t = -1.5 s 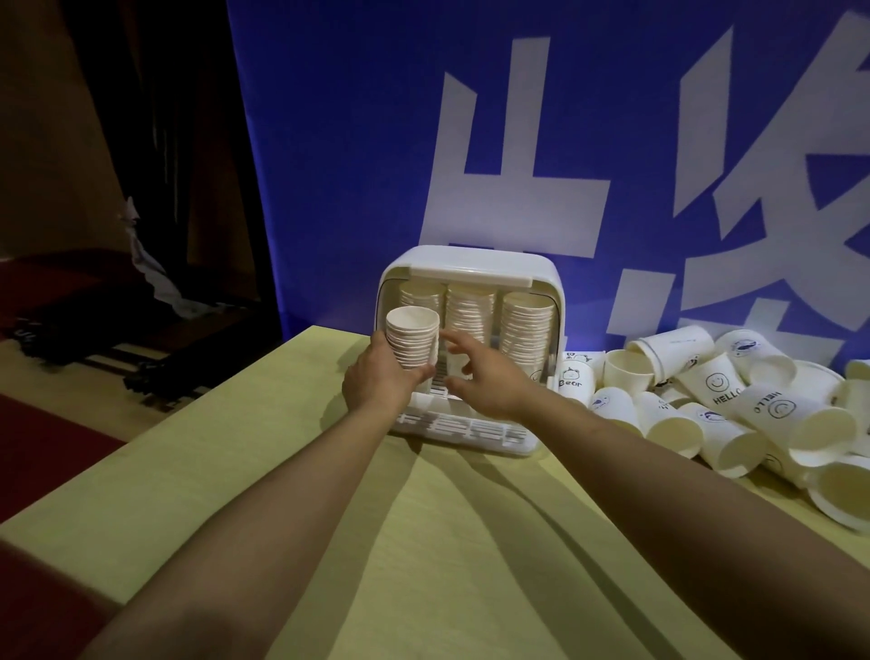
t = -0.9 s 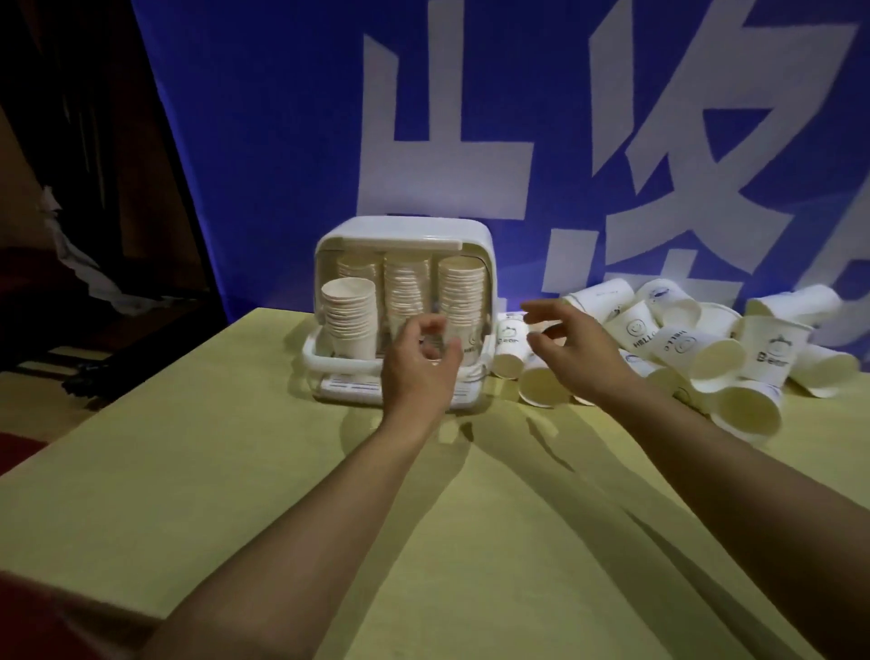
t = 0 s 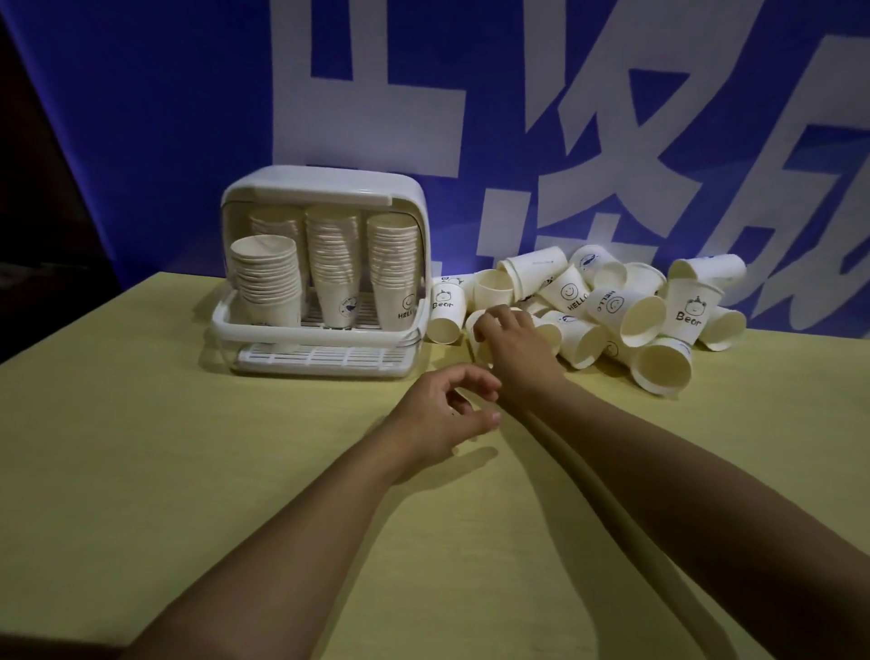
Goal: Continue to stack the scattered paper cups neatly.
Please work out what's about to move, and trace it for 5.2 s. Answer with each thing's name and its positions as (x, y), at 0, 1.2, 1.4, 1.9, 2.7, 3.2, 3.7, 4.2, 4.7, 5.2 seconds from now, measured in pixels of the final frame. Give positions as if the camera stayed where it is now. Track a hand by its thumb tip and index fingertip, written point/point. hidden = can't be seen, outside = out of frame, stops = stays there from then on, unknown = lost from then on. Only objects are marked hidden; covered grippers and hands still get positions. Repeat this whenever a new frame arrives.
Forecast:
white paper cup with smiley print: (483, 333) (530, 390) (596, 409) (838, 419) outside outside outside (814, 417) (807, 388) (799, 389)
white paper cup with bear print: hidden (585, 345) (605, 387) hidden hidden hidden hidden hidden hidden hidden
white paper cup with blue logo: (707, 271) (707, 271) (707, 271) (707, 271) (818, 334) (852, 308) (836, 366) hidden hidden hidden
white paper cup with blue logo: (661, 365) (661, 365) (661, 365) (661, 365) (661, 365) (661, 365) (661, 365) (661, 365) (713, 365) (750, 370)
left hand: (499, 413)/(500, 385) (516, 416)/(492, 346) (562, 442)/(552, 356) (766, 449)/(762, 349) (792, 407)/(759, 334) (822, 414)/(773, 335) (774, 427)/(761, 321) (751, 454)/(732, 346) (738, 419)/(703, 344) (698, 424)/(706, 339)
right hand: (473, 364)/(478, 334) (585, 358)/(611, 323) (601, 382)/(593, 326) (762, 363)/(725, 334) (818, 358)/(827, 312) (818, 332)/(868, 289) (805, 379)/(812, 316) (699, 384)/(694, 325) (703, 393)/(730, 359) (814, 359)/(829, 331)

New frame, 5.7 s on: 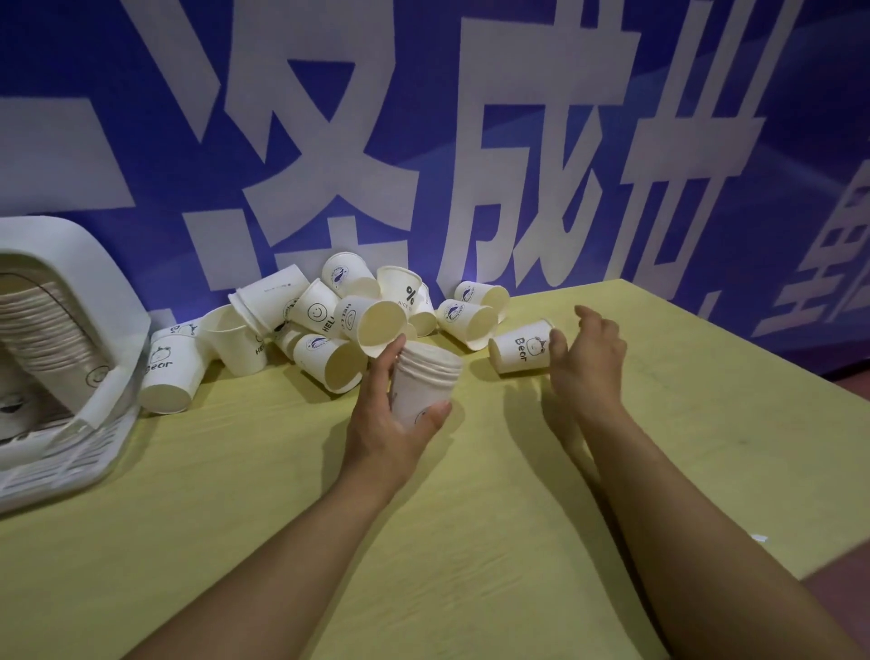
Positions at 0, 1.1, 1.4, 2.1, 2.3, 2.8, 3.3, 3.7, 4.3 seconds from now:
white paper cup with smiley print: (420, 392) (449, 417) (430, 403) (406, 396) (408, 395) (425, 398) (407, 384) (408, 386) (411, 392)
white paper cup with bear print: (522, 347) (482, 353) (448, 351) hidden hidden hidden hidden hidden hidden
white paper cup with blue logo: (466, 320) (466, 320) (466, 320) (463, 321) (474, 304) (442, 353) hidden hidden hidden
white paper cup with blue logo: (481, 297) (481, 297) (481, 297) (481, 297) (481, 297) (481, 297) (483, 298) (501, 286) (425, 344)
left hand: (447, 403)/(403, 333) (471, 443)/(459, 351) (459, 418)/(419, 335) (436, 392)/(382, 329) (436, 392)/(381, 324) (457, 409)/(405, 327) (437, 389)/(386, 326) (437, 386)/(388, 326) (442, 389)/(393, 324)
right hand: (557, 328)/(580, 307) (492, 343)/(491, 287) (453, 368)/(453, 323) (460, 348)/(475, 304) (472, 325)/(492, 285) (441, 342)/(420, 322) (477, 322)/(493, 276) (497, 288)/(521, 258) (426, 295)/(397, 321)

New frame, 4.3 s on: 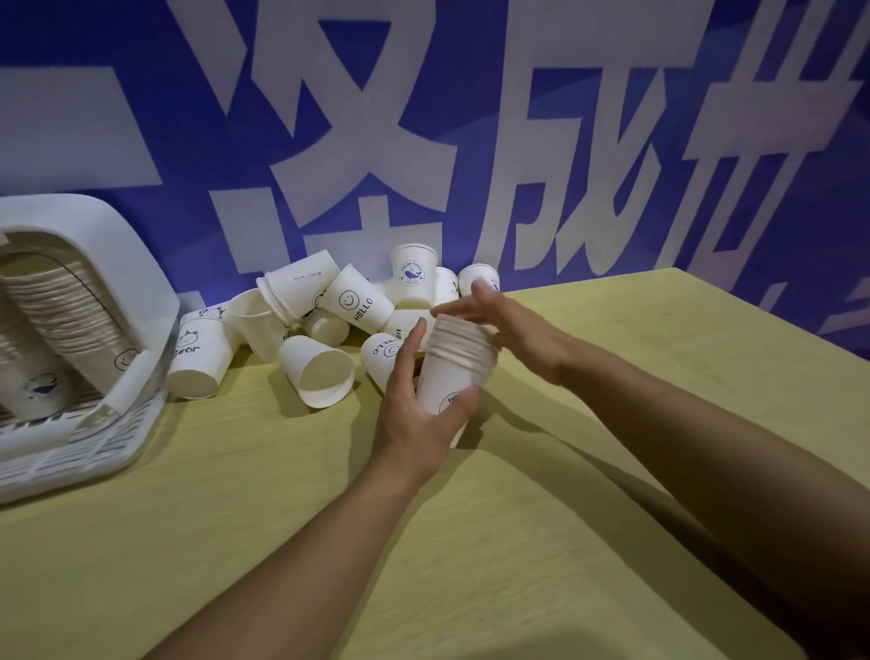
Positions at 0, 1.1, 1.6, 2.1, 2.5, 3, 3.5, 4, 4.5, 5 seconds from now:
white paper cup with smiley print: (446, 389) (450, 400) (282, 450) (297, 439) (309, 451) (331, 444) (341, 450) (315, 457) (335, 460) (337, 452)
white printed paper cup: (478, 280) (459, 301) hidden hidden hidden hidden hidden hidden hidden hidden
white HELLO smiley paper cup: hidden (399, 334) (400, 343) (394, 333) (328, 388) hidden hidden hidden hidden hidden
white paper cup with percent sign: (428, 289) (428, 289) (428, 289) (428, 289) (428, 289) (567, 300) (408, 312) (282, 377) hidden hidden
white paper cup with blue logo: (415, 274) (415, 274) (415, 274) (415, 274) (415, 274) (415, 274) (415, 274) (415, 274) (473, 340) (507, 380)
left hand: (480, 388)/(428, 314) (486, 387)/(412, 311) (313, 438)/(221, 345) (333, 460)/(256, 344) (347, 472)/(277, 360) (368, 463)/(298, 356) (376, 473)/(309, 357) (360, 457)/(282, 351) (370, 475)/(312, 363) (373, 469)/(313, 366)
right hand: (466, 282)/(432, 310) (480, 309)/(491, 257) (372, 365)/(396, 313) (414, 323)/(439, 282) (337, 367)/(315, 342) (542, 314)/(562, 299) (428, 313)/(458, 236) (383, 356)/(368, 324) (519, 370)/(555, 340) (497, 352)/(507, 351)

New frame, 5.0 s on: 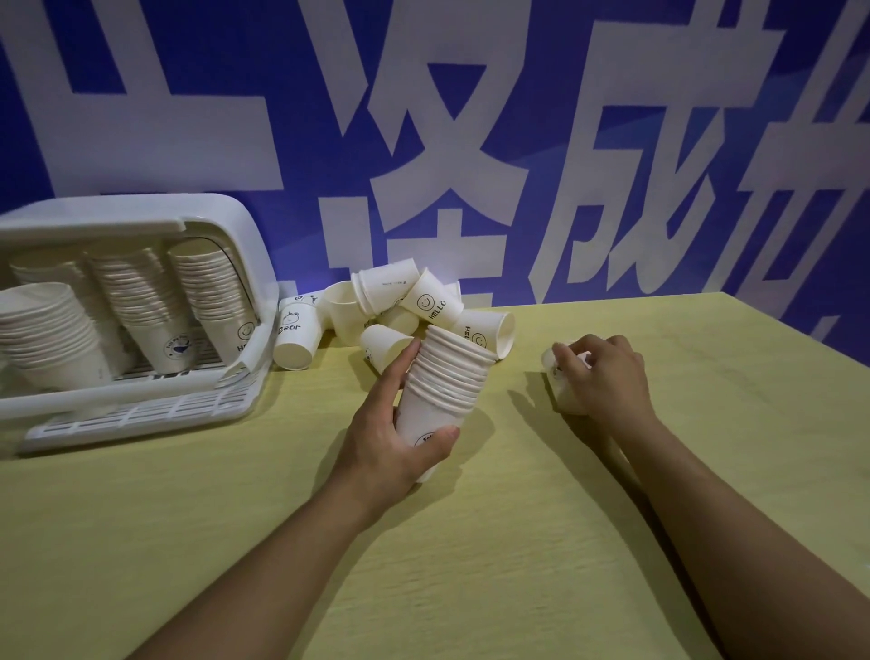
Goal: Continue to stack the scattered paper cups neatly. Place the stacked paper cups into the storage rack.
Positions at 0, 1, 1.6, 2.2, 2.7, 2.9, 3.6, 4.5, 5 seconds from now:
white paper cup with smiley print: (431, 412) (310, 390) (138, 309) (137, 337) (134, 338) (130, 345) stops
white paper cup with blue logo: (568, 373) (223, 299) hidden hidden hidden hidden hidden hidden hidden
white paper cup with blue logo: (385, 347) (385, 347) (385, 347) (385, 347) (385, 347) (385, 347) (399, 341) (321, 408) (339, 418)
white HELLO smiley paper cup: (484, 333) (484, 333) (484, 333) (484, 333) (484, 333) (484, 333) (484, 333) (477, 332) (403, 351)
left hand: (457, 430)/(420, 340) (320, 352)/(261, 292) (158, 312)/(55, 260) (149, 349)/(82, 334) (164, 341)/(54, 330) (200, 330)/(122, 312) (358, 464)/(361, 428) (350, 428)/(320, 355) (368, 441)/(334, 356)
right hand: (557, 350)/(564, 351) (332, 308)/(348, 270) (79, 299)/(127, 203) (107, 339)/(121, 273) (147, 333)/(149, 276) (264, 332)/(264, 288) (409, 366)/(415, 321) (476, 357)/(493, 312) (399, 342)/(422, 293)

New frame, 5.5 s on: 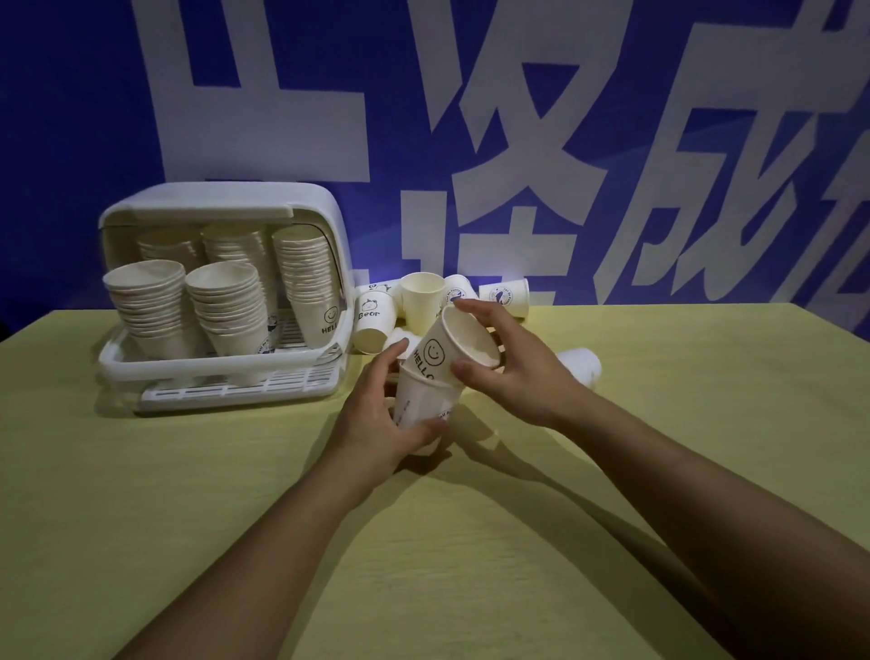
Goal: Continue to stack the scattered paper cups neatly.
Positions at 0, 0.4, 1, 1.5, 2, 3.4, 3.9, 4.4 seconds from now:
white paper cup with blue logo: (426, 397) (451, 414) (515, 431) (515, 434) (500, 433) (436, 400) (447, 411) (413, 396)
white HELLO smiley paper cup: (450, 348) (461, 380) hidden hidden hidden hidden hidden hidden
white HELLO smiley paper cup: (578, 369) (578, 369) (866, 436) (711, 402) (539, 391) hidden hidden hidden
nested pair of white paper cups: (401, 342) (401, 342) (401, 342) (401, 342) (401, 342) (503, 314) (462, 334) (419, 346)
left hand: (451, 422)/(405, 334) (473, 440)/(450, 350) (528, 467)/(517, 368) (527, 470)/(516, 369) (516, 468)/(500, 356) (456, 421)/(423, 321) (471, 442)/(415, 315) (439, 412)/(399, 322)
right hand: (449, 356)/(455, 302) (474, 387)/(471, 340) (759, 439)/(775, 412) (697, 417)/(703, 370) (531, 379)/(505, 325) (494, 326)/(542, 261) (451, 356)/(485, 280) (451, 367)/(446, 335)

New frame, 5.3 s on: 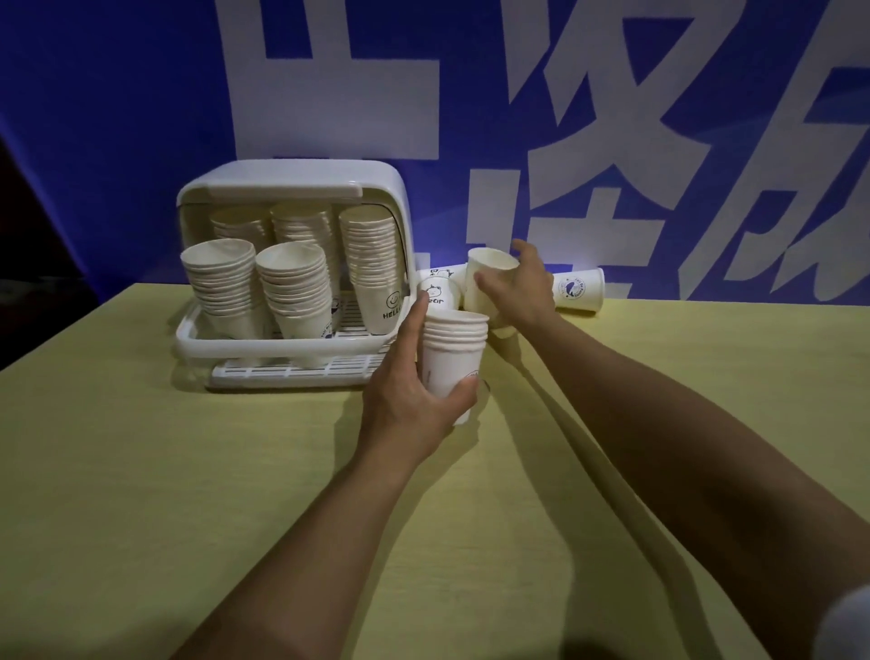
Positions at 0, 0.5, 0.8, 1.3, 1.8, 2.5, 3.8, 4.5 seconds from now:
white paper cup with blue logo: (451, 366) (469, 380) (467, 377) (471, 371) (485, 383) (509, 396) (476, 371) (469, 380)
white paper cup: (488, 283) (479, 330) hidden hidden hidden hidden hidden hidden
white paper cup with blue logo: (578, 290) (578, 290) (578, 290) (583, 287) (525, 309) (555, 317) (489, 332) hidden
white paper cup with blue logo: (527, 286) (527, 286) (527, 286) (527, 286) (527, 286) (527, 286) (515, 264) (480, 326)
left hand: (477, 381)/(423, 291) (493, 401)/(445, 295) (491, 399)/(449, 314) (496, 399)/(456, 310) (501, 410)/(467, 303) (523, 432)/(506, 321) (500, 404)/(457, 302) (499, 404)/(448, 296)
right hand: (474, 272)/(512, 241) (476, 329)/(472, 301) (540, 288)/(551, 268) (612, 289)/(624, 272) (574, 308)/(555, 264) (565, 295)/(564, 266) (511, 286)/(547, 243) (512, 340)/(497, 312)

